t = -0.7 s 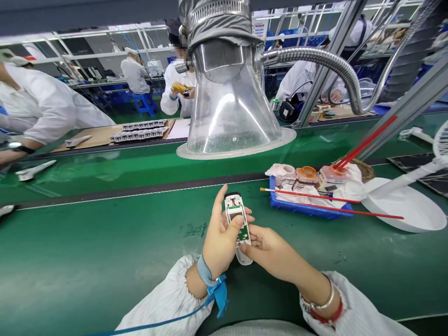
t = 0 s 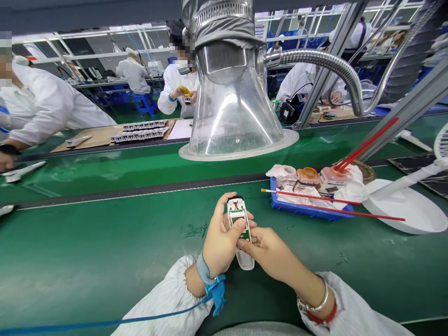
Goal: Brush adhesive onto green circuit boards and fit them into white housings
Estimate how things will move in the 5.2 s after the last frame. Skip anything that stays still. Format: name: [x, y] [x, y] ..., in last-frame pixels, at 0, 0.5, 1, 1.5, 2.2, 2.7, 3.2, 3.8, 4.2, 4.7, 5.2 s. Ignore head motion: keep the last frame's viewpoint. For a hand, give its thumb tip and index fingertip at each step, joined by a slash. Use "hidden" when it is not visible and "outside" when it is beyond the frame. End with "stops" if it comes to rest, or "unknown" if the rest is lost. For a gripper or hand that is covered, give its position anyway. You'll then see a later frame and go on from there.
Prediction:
white housing with fitted green circuit board: [241, 232] [248, 242] [248, 235] [248, 231] [248, 229] [247, 225] [244, 224] [243, 223] [245, 226] [250, 241] [252, 242]
left hand: [247, 217]/[235, 195] [252, 222]/[243, 197] [256, 223]/[243, 200] [255, 222]/[242, 200] [248, 211]/[236, 189] [253, 214]/[244, 199] [251, 215]/[243, 196] [251, 214]/[243, 196] [250, 216]/[245, 203] [250, 216]/[240, 215] [254, 218]/[245, 216]
right hand: [235, 239]/[246, 250] [241, 246]/[235, 237] [242, 236]/[242, 237] [239, 230]/[239, 230] [244, 230]/[237, 221] [240, 229]/[239, 221] [244, 238]/[235, 222] [241, 232]/[232, 220] [239, 223]/[238, 227] [240, 233]/[248, 243] [244, 231]/[239, 230]

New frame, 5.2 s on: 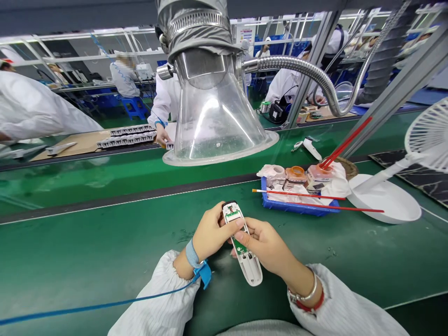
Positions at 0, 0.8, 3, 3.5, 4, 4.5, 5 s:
white housing with fitted green circuit board: [242, 244] [242, 241] [209, 171] hidden hidden hidden hidden
white plastic housing: [312, 149] [312, 149] [312, 149] [312, 149] [312, 149] [278, 137] [271, 169]
green circuit board with display: [297, 146] [297, 146] [297, 146] [297, 146] [297, 146] [277, 155] [247, 170]
left hand: [244, 220]/[235, 218] [238, 212]/[239, 207] [215, 170]/[213, 170] unknown
right hand: [234, 233]/[230, 232] [233, 234]/[233, 236] [261, 221]/[251, 202] [275, 229]/[262, 217] [276, 234]/[261, 221] [275, 233]/[261, 221] [316, 193]/[311, 195]

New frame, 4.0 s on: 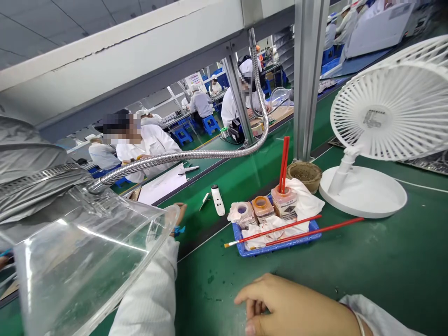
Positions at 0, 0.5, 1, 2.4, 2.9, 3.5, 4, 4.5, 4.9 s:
white plastic housing: [218, 201] [209, 199] outside outside outside outside outside outside outside
green circuit board with display: [204, 201] [178, 243] [128, 321] outside outside outside outside outside outside
red-handled brush: [273, 231] [273, 231] [273, 231] outside hidden hidden hidden hidden hidden
left hand: [189, 202]/[186, 199] [208, 198]/[204, 195] [148, 272]/[149, 264] outside outside outside outside outside outside
right hand: [251, 330]/[234, 306] [251, 327]/[235, 305] [281, 236]/[280, 238] outside outside outside unknown

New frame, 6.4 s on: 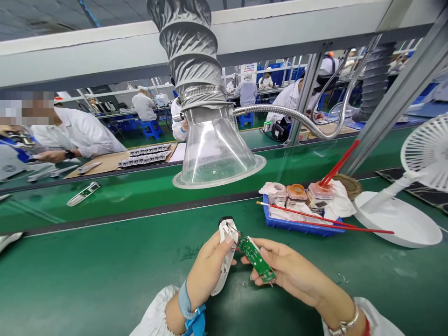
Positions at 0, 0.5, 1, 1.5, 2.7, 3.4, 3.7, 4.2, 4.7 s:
white plastic housing: [224, 256] [231, 252] [235, 255] [239, 261] [234, 260] [238, 263] [238, 262] [237, 262] [236, 253]
green circuit board with display: [257, 259] [249, 267] [245, 261] [243, 260] [243, 262] [241, 260] [241, 256] [239, 253] [236, 248]
left hand: [233, 236]/[242, 238] [235, 225]/[239, 228] [240, 228]/[237, 218] [239, 233]/[239, 217] [223, 222]/[239, 223] [231, 229]/[245, 234] [253, 246]/[242, 233] [243, 233]/[241, 235] [236, 225]/[231, 218]
right hand: [257, 249]/[242, 242] [245, 270]/[241, 252] [243, 265]/[241, 249] [240, 262]/[239, 242] [241, 268]/[241, 243] [239, 262]/[241, 248] [247, 257]/[243, 254] [245, 257]/[239, 245] [233, 269]/[231, 248]

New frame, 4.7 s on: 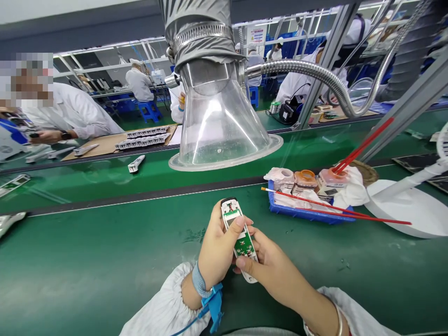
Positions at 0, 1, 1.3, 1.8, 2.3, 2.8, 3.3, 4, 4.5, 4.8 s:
white plastic housing: [240, 241] [236, 236] [236, 234] [237, 239] [235, 240] [233, 243] [235, 244] [227, 233] [236, 240] [231, 231]
green circuit board with display: [240, 235] [237, 232] [238, 232] [238, 229] [233, 230] [233, 232] [232, 234] [229, 228] [238, 226] [230, 222]
left hand: [242, 212]/[235, 204] [241, 212]/[235, 206] [239, 212]/[234, 206] [243, 213]/[237, 206] [236, 207]/[231, 207] [238, 211]/[230, 206] [228, 204]/[225, 208] [231, 208]/[222, 200] [246, 207]/[234, 206] [234, 198]/[227, 199]
right hand: [237, 257]/[234, 235] [253, 247]/[247, 259] [247, 245]/[251, 241] [251, 254]/[241, 259] [253, 252]/[240, 257] [246, 268]/[250, 281] [257, 248]/[260, 262] [248, 254]/[240, 260] [240, 255]/[243, 262] [254, 227]/[254, 215]

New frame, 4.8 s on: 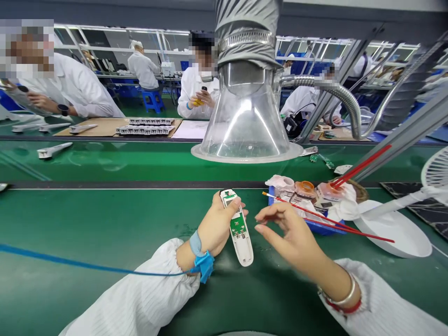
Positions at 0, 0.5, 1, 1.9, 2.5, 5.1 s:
white plastic housing: [237, 228] [246, 226] [247, 230] [255, 230] [250, 228] hidden
green circuit board with display: [236, 219] [248, 220] [249, 222] [256, 227] [252, 224] hidden
left hand: [243, 196]/[235, 197] [257, 202]/[246, 192] [259, 201]/[247, 196] [265, 214]/[256, 201] [260, 210]/[253, 201] unknown
right hand: [260, 226]/[261, 215] [261, 247]/[251, 252] [259, 245]/[258, 257] [245, 240]/[240, 232] [250, 246]/[244, 230] [311, 205]/[309, 208]

